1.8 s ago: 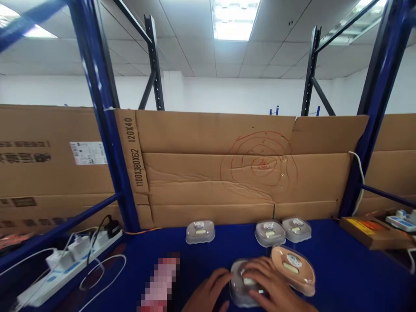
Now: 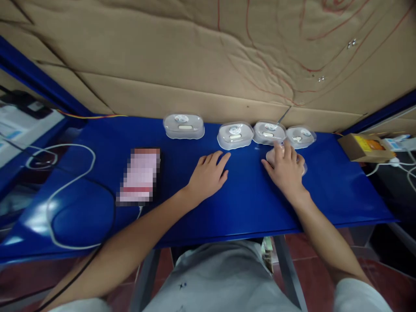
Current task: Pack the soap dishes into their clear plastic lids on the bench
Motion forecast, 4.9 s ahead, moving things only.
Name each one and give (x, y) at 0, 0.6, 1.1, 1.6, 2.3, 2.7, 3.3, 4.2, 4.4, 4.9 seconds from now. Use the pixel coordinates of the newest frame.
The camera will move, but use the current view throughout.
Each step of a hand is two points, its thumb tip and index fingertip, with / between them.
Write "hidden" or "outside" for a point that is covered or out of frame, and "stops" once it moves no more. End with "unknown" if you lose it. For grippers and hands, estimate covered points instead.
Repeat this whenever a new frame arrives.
clear plastic lid with sticker: (286, 160) (237, 174) (235, 174) (230, 165) (228, 161) (221, 136) stops
peach slotted soap dish insert: (286, 163) (237, 176) (230, 184) (230, 197) (233, 190) (231, 190) (235, 194) (222, 176) (212, 158) (212, 158)
cream soap dish base: hidden hidden (231, 186) (231, 199) (234, 192) (231, 193) (223, 210) stops
left hand: (226, 170)/(230, 156) (231, 202)/(230, 165) (219, 200)/(225, 163) (214, 215)/(232, 180) (221, 207)/(229, 191) (223, 210)/(229, 172) (220, 224)/(211, 185) (213, 225)/(222, 204) (218, 225)/(225, 202) (231, 223)/(238, 205)
right hand: (264, 157)/(272, 140) (238, 192)/(230, 171) (242, 185)/(237, 164) (241, 176)/(231, 162) (241, 168)/(230, 164) (233, 208)/(222, 181) (237, 212)/(228, 189) (238, 176)/(230, 162) (241, 150)/(235, 138) (238, 140)/(239, 121)

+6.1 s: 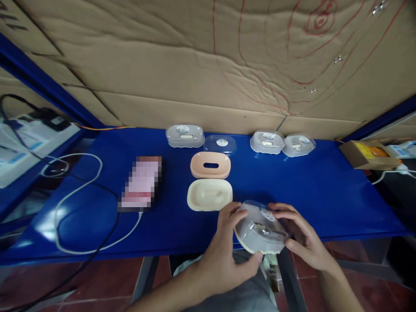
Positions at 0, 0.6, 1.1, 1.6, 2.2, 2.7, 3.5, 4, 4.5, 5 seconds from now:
clear plastic lid with sticker: (261, 225) (257, 163) (258, 159) stops
gray slotted soap dish insert: (260, 232) (244, 236) (259, 226) (254, 179) stops
cream soap dish base: (258, 239) (244, 238) (245, 240) (260, 221) (260, 211) (246, 218) stops
clear plastic lid with sticker: (220, 144) (220, 144) (220, 144) (220, 144) (220, 144) (220, 144) (220, 144) (216, 146) (203, 176) (191, 198)
peach slotted soap dish insert: (211, 165) (211, 165) (211, 165) (211, 165) (211, 165) (211, 165) (194, 196) (197, 199) (195, 200) (191, 202)
cream soap dish base: (210, 195) (210, 195) (210, 195) (210, 195) (206, 207) (190, 207) (193, 204) (198, 202) (197, 202) hidden
left hand: (254, 252)/(248, 215) (230, 264)/(231, 227) (240, 253)/(238, 215) (247, 241)/(259, 229) (197, 225)/(201, 216) (177, 206)/(187, 192) (168, 196)/(195, 190) (180, 199)/(191, 186) (170, 198)/(197, 187) (170, 198)/(197, 187)
right hand: (283, 243)/(273, 217) (265, 178)/(264, 164) (267, 249)/(254, 209) (253, 191)/(250, 173) (239, 233)/(231, 218) (210, 230)/(204, 219) (207, 214)/(196, 210) (216, 159)/(210, 138) (207, 196)/(202, 161) (200, 224)/(190, 181)

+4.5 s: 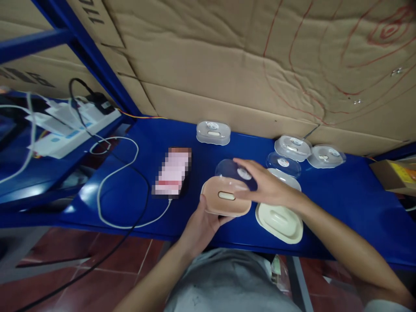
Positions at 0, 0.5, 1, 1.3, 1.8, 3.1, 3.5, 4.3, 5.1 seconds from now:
clear plastic lid with sticker: (283, 165) (283, 165) (283, 165) (283, 165) (283, 165) (275, 175) (245, 207) (252, 172) (282, 152)
gray slotted soap dish insert: (285, 181) (285, 181) (285, 181) (285, 181) (285, 181) (245, 210) (243, 212) (251, 176) (282, 155)
cream soap dish base: (280, 221) (280, 221) (280, 221) (280, 221) (251, 220) (247, 213) (244, 217) hidden hidden
clear plastic lid with sticker: (235, 174) (224, 194) (218, 161) (221, 159) (221, 159) (221, 159) (221, 159) (221, 159) (219, 152)
peach slotted soap dish insert: (226, 196) (223, 197) (217, 164) (220, 162) (220, 162) (220, 162) (220, 162) (220, 162) (219, 155)
clear plastic lid with sticker: (292, 146) (292, 146) (292, 146) (292, 146) (292, 146) (292, 146) (292, 146) (292, 146) (299, 179)
gray slotted soap dish insert: (292, 150) (292, 150) (292, 150) (292, 150) (292, 150) (292, 150) (292, 150) (292, 150) (298, 181)
left hand: (202, 190)/(224, 184) (202, 190)/(224, 184) (209, 190)/(220, 184) (214, 196)/(228, 188) (229, 208)/(243, 204) (223, 201)/(233, 190) (223, 200)/(237, 194) (229, 208)/(233, 190) (245, 175)/(247, 152)
right hand: (235, 194)/(233, 159) (225, 220)/(221, 177) (216, 178)/(214, 147) (244, 202)/(243, 187) (249, 240)/(241, 222) (271, 187)/(274, 165) (242, 232)/(243, 197) (250, 189)/(250, 162) (293, 189)/(296, 172)

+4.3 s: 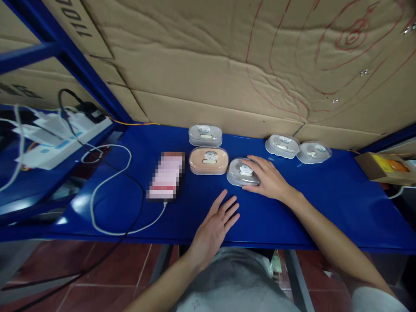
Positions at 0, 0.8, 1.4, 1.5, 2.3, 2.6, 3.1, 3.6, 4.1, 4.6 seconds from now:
clear plastic lid with sticker: (244, 172) (271, 149) stops
gray slotted soap dish insert: (244, 175) (272, 152) stops
clear plastic lid with sticker: (209, 159) (211, 154) (240, 145) (239, 148) (238, 145) stops
peach slotted soap dish insert: (209, 161) (211, 157) (240, 148) (239, 150) (239, 147) stops
clear plastic lid with sticker: (282, 145) (289, 175) (259, 189) (257, 183) (253, 176) (242, 190) (235, 175) (229, 161) stops
gray slotted soap dish insert: (282, 148) (288, 177) (259, 192) (257, 186) (253, 179) (243, 193) (232, 213) (229, 211) (233, 206) (228, 188)
cream soap dish base: hidden hidden hidden hidden hidden hidden (232, 215) (229, 214) (232, 227) (226, 229)
left hand: (222, 207)/(226, 190) (238, 175)/(238, 153) (251, 158)/(250, 141) (236, 153)/(231, 138) (226, 157)/(230, 140) (238, 209)/(232, 168) (220, 236)/(216, 201) (215, 231)/(203, 193) (212, 235)/(208, 209) (218, 248)/(221, 246)
right hand: (244, 187)/(241, 161) (284, 185)/(286, 169) (257, 205)/(251, 187) (256, 197)/(249, 180) (251, 191)/(245, 171) (244, 210)/(237, 188) (233, 186)/(227, 174) (236, 233)/(223, 202) (241, 220)/(231, 197) (230, 205)/(225, 185)

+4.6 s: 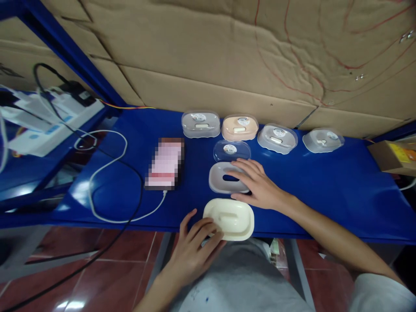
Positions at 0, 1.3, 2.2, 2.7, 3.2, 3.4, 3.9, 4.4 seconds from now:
cream soap dish base: (228, 219) hidden (234, 209) (234, 209) (234, 209) (231, 209) (228, 234) (210, 213)
clear plastic lid with sticker: (201, 123) (235, 215) (269, 157) stops
gray slotted soap dish insert: (201, 127) (232, 221) (260, 225) (274, 185) stops
cream soap dish base: hidden (230, 226) (260, 230) (264, 248) (270, 243) (279, 228) (277, 219) (277, 219)
left hand: (220, 237)/(222, 235) (234, 261)/(211, 188) (261, 271)/(233, 192) outside/(242, 216) (268, 304)/(240, 213) (232, 241)/(239, 221) (210, 247)/(223, 249) (190, 216)/(195, 199)
right hand: (232, 195)/(227, 174) (248, 252)/(235, 192) (269, 276)/(253, 207) (273, 199)/(272, 176) (278, 281)/(267, 242) (282, 247)/(277, 224) (251, 258)/(242, 247) (245, 204)/(225, 193)

